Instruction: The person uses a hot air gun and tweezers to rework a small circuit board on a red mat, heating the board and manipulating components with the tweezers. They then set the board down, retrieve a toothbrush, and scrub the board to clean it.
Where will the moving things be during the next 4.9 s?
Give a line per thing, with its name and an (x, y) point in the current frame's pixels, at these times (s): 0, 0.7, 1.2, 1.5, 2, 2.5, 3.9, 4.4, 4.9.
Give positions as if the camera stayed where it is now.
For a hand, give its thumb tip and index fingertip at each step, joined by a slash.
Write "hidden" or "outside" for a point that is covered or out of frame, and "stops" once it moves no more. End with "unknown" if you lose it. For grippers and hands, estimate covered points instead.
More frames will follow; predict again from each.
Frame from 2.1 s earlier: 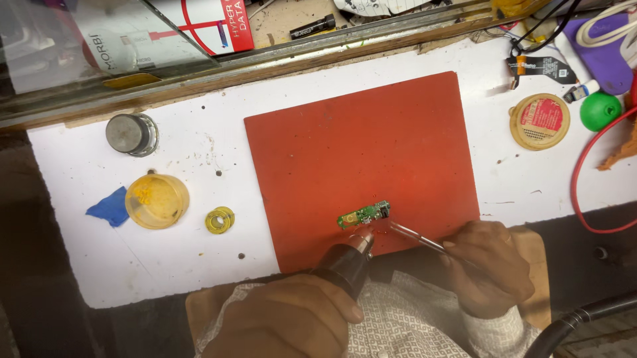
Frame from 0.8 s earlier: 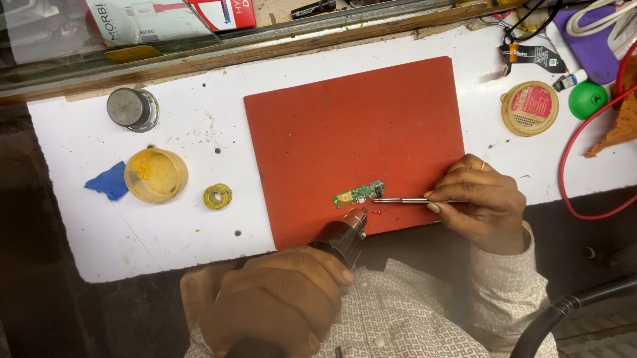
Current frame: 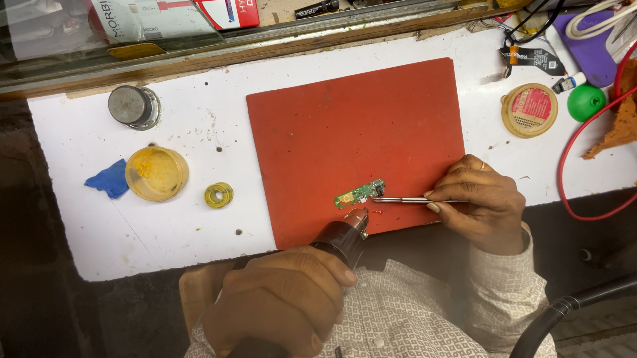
left hand: (303, 339)/(297, 344) (306, 345)/(298, 343) (307, 338)/(297, 343) (300, 338)/(298, 342) (306, 335)/(296, 341) (298, 330)/(297, 339) (321, 340)/(299, 338) (294, 342)/(300, 340) (306, 339)/(302, 335)

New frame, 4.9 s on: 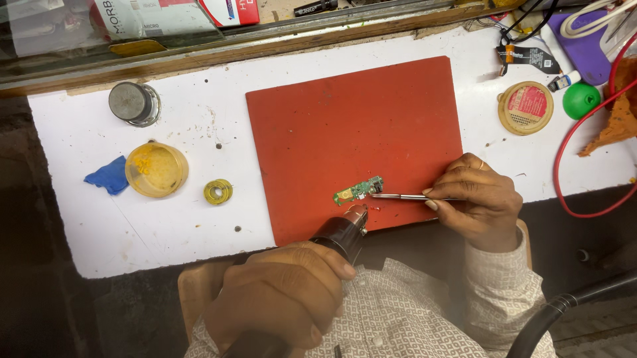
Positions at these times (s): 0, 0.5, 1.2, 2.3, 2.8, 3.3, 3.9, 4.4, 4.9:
black hot air gun: (332, 245) (333, 244) (333, 244) (278, 294) (277, 271) (277, 271) (277, 272) (279, 270) (121, 204)
metal tweezers: (414, 197) (416, 197) (415, 196) (407, 189) (402, 185) (401, 185) (401, 187) (403, 187) (445, 173)
left hand: (306, 334)/(302, 332) (284, 333)/(302, 334) (303, 330)/(303, 333) (276, 344)/(309, 291) (243, 349)/(306, 263) (245, 340)/(306, 261) (246, 354)/(305, 264) (279, 294)/(309, 262) (204, 279)/(160, 318)
right hand: (426, 201)/(431, 188) (428, 198)/(434, 187) (426, 199)/(433, 187) (415, 196)/(422, 189) (410, 193)/(417, 186) (409, 193)/(415, 186) (409, 193)/(416, 188) (410, 193)/(417, 188) (448, 190)/(452, 179)

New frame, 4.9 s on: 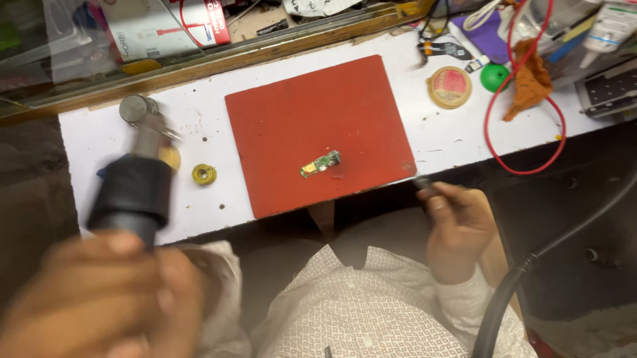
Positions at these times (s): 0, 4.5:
metal tweezers: (424, 184) (443, 125)
left hand: (198, 270)/(159, 299) outside
right hand: (429, 200)/(431, 189) (433, 139)/(428, 123)

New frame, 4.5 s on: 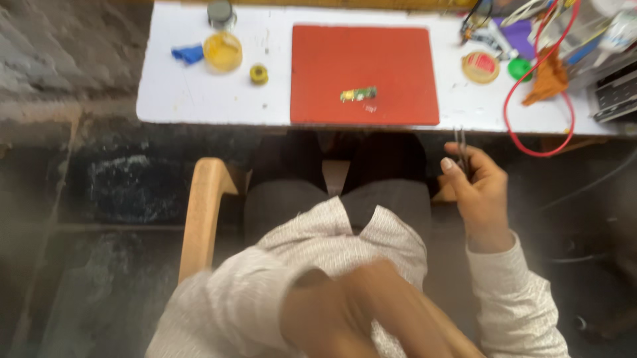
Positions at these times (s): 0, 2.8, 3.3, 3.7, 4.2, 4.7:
metal tweezers: (462, 151) (437, 139) (436, 152) (433, 156) (425, 163) (425, 152)
left hand: outside (270, 199)/(264, 197) (269, 200)/(262, 202) (273, 200)/(265, 205) (275, 200)/(266, 208) (321, 136)/(313, 133)
right hand: (451, 161)/(449, 148) (432, 140)/(433, 136) (434, 160)/(437, 148) (431, 172)/(434, 161) (427, 178)/(428, 167) (428, 165)/(427, 155)

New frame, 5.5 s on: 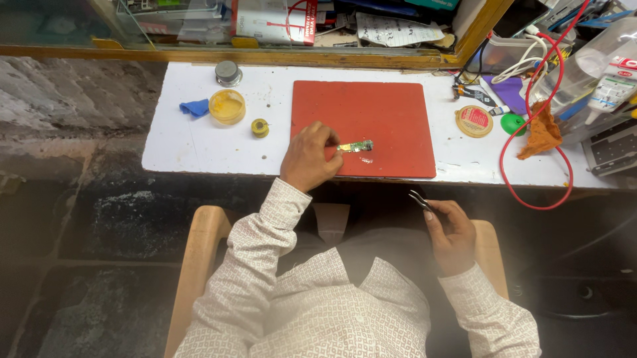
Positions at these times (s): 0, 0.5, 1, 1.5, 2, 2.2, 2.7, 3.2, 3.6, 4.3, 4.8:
metal tweezers: (423, 203) (405, 162) (403, 161) (405, 162) (404, 171) (401, 173) stops
small green circuit board: (355, 146) (359, 149) (362, 153) (361, 157) stops
left hand: (342, 149)/(336, 141) (343, 151)/(336, 144) (343, 158)/(338, 149) (341, 163)/(338, 154) (340, 166)/(337, 160) stops
right hand: (428, 213)/(427, 204) (415, 167)/(417, 158) (412, 165)/(411, 159) (413, 163)/(414, 161) (413, 171)/(415, 171) (409, 173)/(411, 173) (408, 172)/(408, 172) stops

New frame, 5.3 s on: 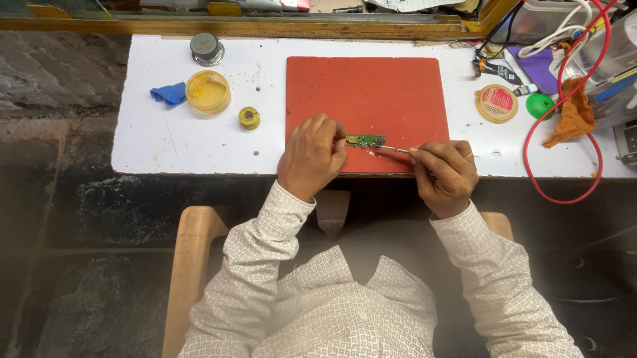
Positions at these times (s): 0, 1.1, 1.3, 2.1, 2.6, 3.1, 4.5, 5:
metal tweezers: (403, 150) (401, 151) (402, 150) (403, 151) (419, 140) (409, 150) (420, 138) (426, 130)
left hand: (339, 141)/(336, 138) (338, 143)/(336, 139) (338, 142)/(335, 139) (348, 150)/(338, 145) (351, 152)/(344, 145) (349, 147)/(340, 143) (349, 149)/(339, 144) (348, 140)/(339, 139)
right hand: (412, 151)/(414, 150) (410, 152)/(411, 151) (409, 151)/(411, 149) (411, 152)/(413, 150) (426, 144)/(432, 141) (419, 151)/(422, 147) (428, 142)/(434, 135) (434, 136)/(440, 129)

